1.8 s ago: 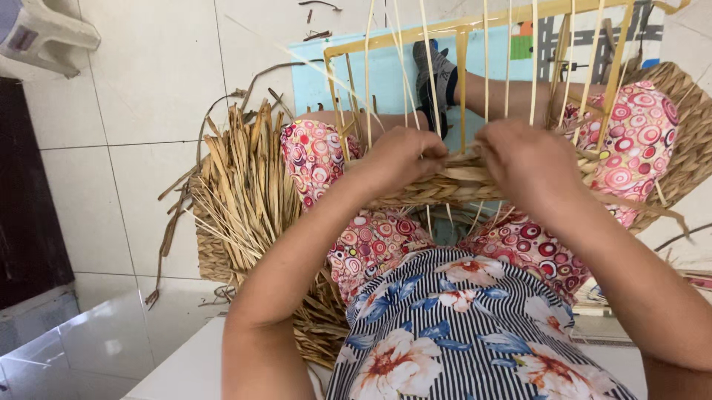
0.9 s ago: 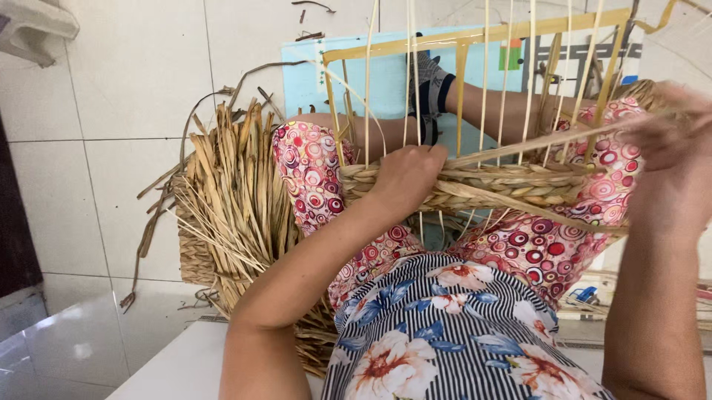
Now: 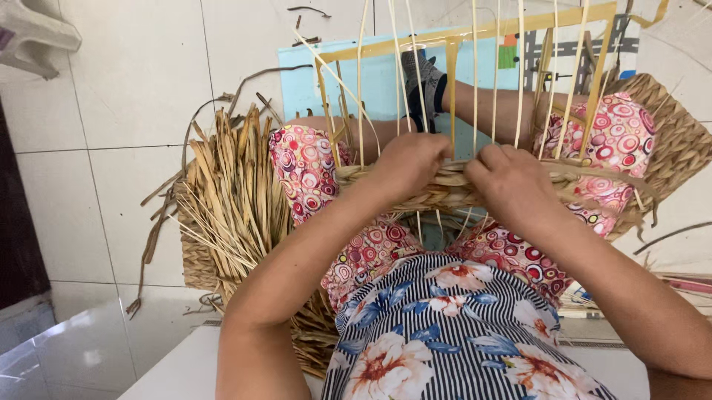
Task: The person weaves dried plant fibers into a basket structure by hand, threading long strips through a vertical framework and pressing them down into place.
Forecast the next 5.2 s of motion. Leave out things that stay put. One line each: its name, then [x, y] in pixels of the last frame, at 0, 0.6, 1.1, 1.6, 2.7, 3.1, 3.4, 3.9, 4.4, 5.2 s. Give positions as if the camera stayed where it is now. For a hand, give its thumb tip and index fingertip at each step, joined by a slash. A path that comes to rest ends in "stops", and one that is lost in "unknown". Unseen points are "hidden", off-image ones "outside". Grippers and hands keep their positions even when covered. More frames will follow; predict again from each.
partly woven basket on yellow frame: [456, 162] [456, 159] [446, 159] [448, 157] [461, 155] [451, 155] [447, 156] [447, 160] [440, 155] [442, 153]
narrow brown fiber strip: [578, 171] [560, 130] [476, 34] [439, 88] [462, 106] [597, 154] [574, 153] [563, 106] [550, 168] [535, 230]
left hand: [439, 164]/[446, 153] [449, 159]/[444, 150] [433, 148]/[433, 146] [435, 159]/[438, 147] [457, 175]/[458, 167] [455, 171]/[454, 164] [454, 153]/[459, 148] [460, 160]/[459, 154] [455, 161]/[453, 151] [459, 159]/[459, 156]
right hand: [472, 188]/[475, 173] [455, 197]/[460, 188] [438, 117]/[457, 105] [464, 146]/[464, 128] [587, 150]/[595, 122] [684, 132]/[667, 148] [507, 198]/[515, 185] [477, 158]/[481, 158] [517, 164]/[500, 168] [545, 151]/[556, 125]

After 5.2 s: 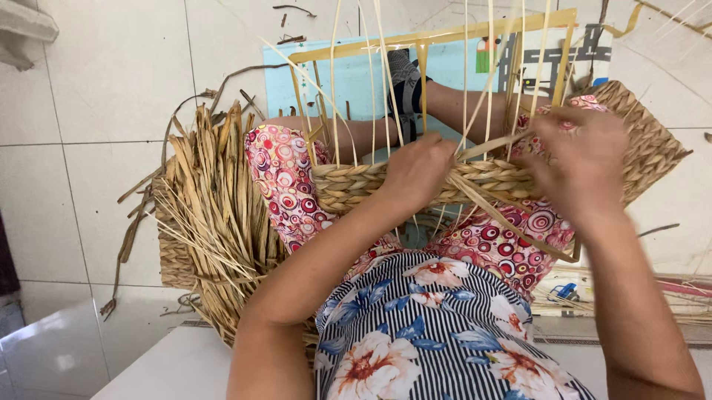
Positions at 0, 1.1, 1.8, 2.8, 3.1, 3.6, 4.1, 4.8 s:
narrow brown fiber strip: [517, 231] [554, 117] [589, 110] [513, 227] [517, 220] [549, 119] [559, 123] [519, 196]
left hand: [445, 161]/[445, 159] [463, 159]/[462, 153] [462, 160]/[464, 154] [467, 161]/[467, 158] [462, 147]/[467, 131] [474, 152]/[474, 148] [474, 161]/[476, 152] [480, 160]/[477, 158]
right hand: [527, 154]/[537, 130] [474, 173]/[471, 160] [532, 185]/[523, 164] [517, 173]/[518, 148] [503, 174]/[516, 168] [517, 160]/[520, 157] [535, 152]/[518, 164] [546, 158]/[555, 157]

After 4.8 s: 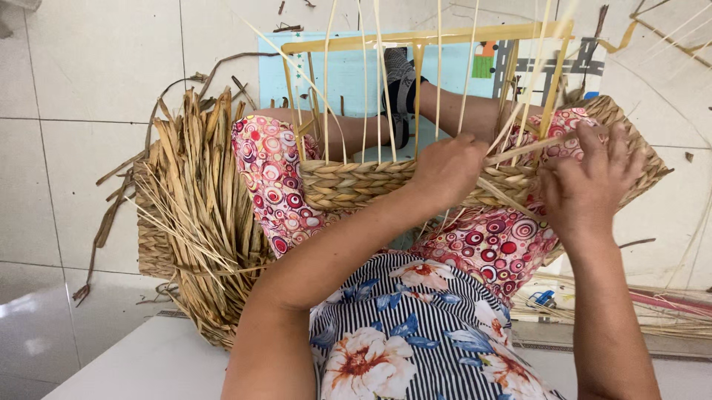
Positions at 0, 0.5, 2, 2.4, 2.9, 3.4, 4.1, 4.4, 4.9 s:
partly woven basket on yellow frame: [418, 156] [419, 157] [423, 155] [421, 153] [430, 154] [458, 151] [439, 160] [416, 152] [424, 159]
narrow brown fiber strip: [512, 202] [511, 198] [585, 181] [538, 190] hidden hidden hidden hidden hidden
wide golden fiber strip: hidden hidden hidden hidden hidden hidden [239, 102] [392, 198] [554, 201]
left hand: [476, 164]/[474, 162] [475, 144]/[482, 135] [499, 158]/[500, 144] [494, 160]/[498, 156] [491, 142]/[489, 137] [253, 172]/[253, 169] [233, 112]/[233, 119] [430, 186]/[442, 160] [255, 146]/[243, 118]
right hand: [539, 166]/[549, 166] [528, 188]/[539, 187] [572, 183]/[558, 170] [570, 161]/[586, 136] [525, 162]/[538, 162] [546, 164]/[553, 160] [487, 188]/[495, 180] [459, 182]/[463, 176] [468, 179]/[465, 162]

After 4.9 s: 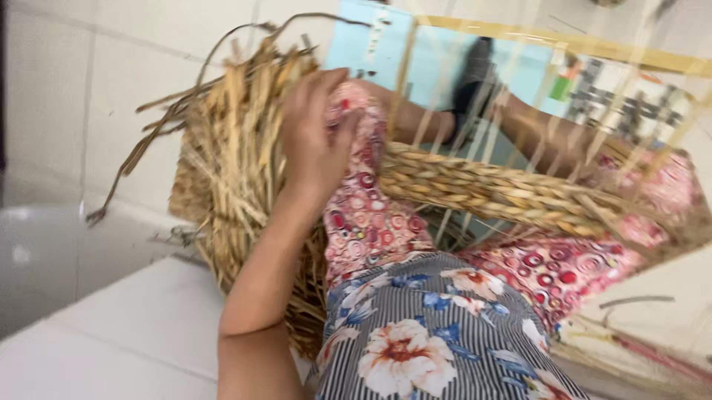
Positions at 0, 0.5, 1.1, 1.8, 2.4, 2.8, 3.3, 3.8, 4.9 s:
partly woven basket on yellow frame: [517, 172] [480, 155] [481, 161] [465, 158] stops
wide golden fiber strip: [656, 250] outside [699, 264] [698, 246] [677, 231] [667, 236] [662, 233] [595, 220] [584, 218]
left hand: [367, 113]/[365, 82] [602, 209]/[596, 202] [571, 213]/[569, 203] [537, 194]/[533, 192] [541, 199]/[551, 191] [544, 199]/[561, 193] [556, 183]/[570, 175] [556, 181]/[552, 173] [572, 187]/[560, 185]
right hand: [560, 204]/[563, 186] [593, 231]/[597, 205] [576, 230]/[583, 217] [577, 194]/[576, 185] [557, 201]/[565, 190] [555, 193]/[566, 175] [555, 232]/[576, 224] [640, 174]/[625, 159] [596, 207]/[601, 203]

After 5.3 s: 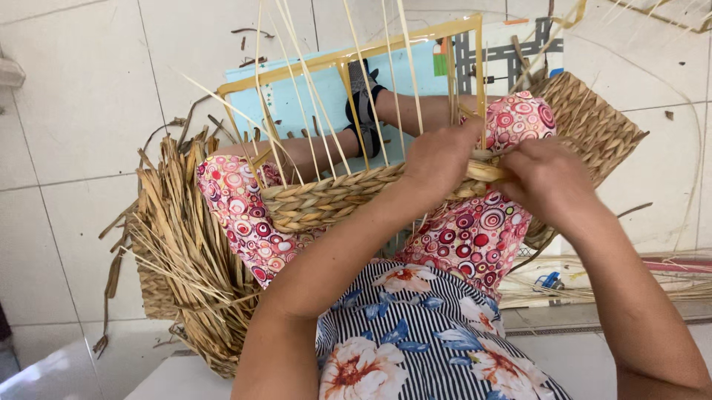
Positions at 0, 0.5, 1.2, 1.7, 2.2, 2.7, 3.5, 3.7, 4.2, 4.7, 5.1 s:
narrow brown fiber strip: hidden hidden [495, 223] [498, 227] [500, 230] [507, 221] stops
wide golden fiber strip: [489, 172] [554, 122] [544, 104] [529, 106] [559, 131] [520, 105] [567, 86] [530, 124] [534, 144] [514, 148] [593, 139]
left hand: [463, 147]/[472, 131] [477, 151]/[470, 144] [474, 149]/[473, 134] [471, 150]/[477, 131] [471, 152]/[458, 125] [470, 139]/[474, 122] [469, 142]/[478, 127] [472, 148]/[464, 140] [468, 148]/[465, 133] stops
right hand: [498, 185]/[508, 169] [515, 149]/[527, 153] [494, 137]/[491, 136] [497, 148]/[490, 129] [474, 143]/[473, 131] [489, 149]/[487, 140] [497, 147]/[499, 132] [549, 125]/[562, 119] [559, 127]/[571, 135] [526, 132]/[528, 115] [671, 131]/[674, 140]

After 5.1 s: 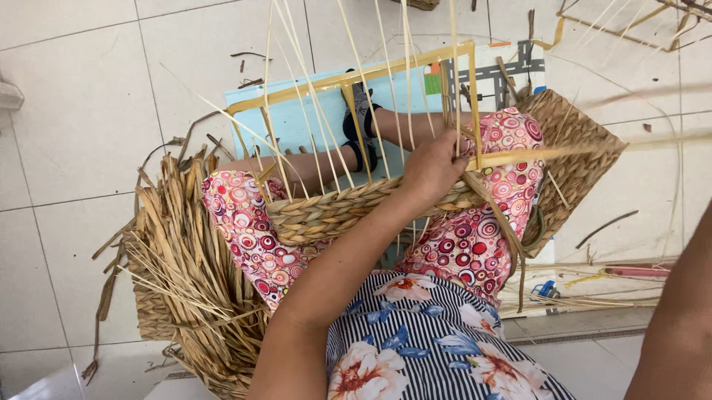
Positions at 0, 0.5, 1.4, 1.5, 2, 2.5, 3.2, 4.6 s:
narrow brown fiber strip: [504, 226] [505, 226] [559, 132] [573, 135] [455, 125] [400, 83] [453, 125] [442, 285]
wide golden fiber strip: [578, 150] [496, 156] [459, 249] [460, 248] [460, 251] [444, 231] [487, 245] [500, 187]
left hand: [465, 162]/[457, 146] [463, 160]/[459, 148] [453, 166]/[461, 154] [455, 166]/[463, 153] [460, 164]/[460, 156] [468, 145]/[452, 133] [472, 183]/[461, 168] [481, 174]/[467, 169]
right hand: [649, 141]/[653, 149] [492, 160]/[501, 150] [493, 166]/[497, 163] [493, 166]/[493, 156] [469, 149]/[471, 142] [482, 139]/[470, 152] [467, 167]/[477, 152] [479, 145]/[482, 139]

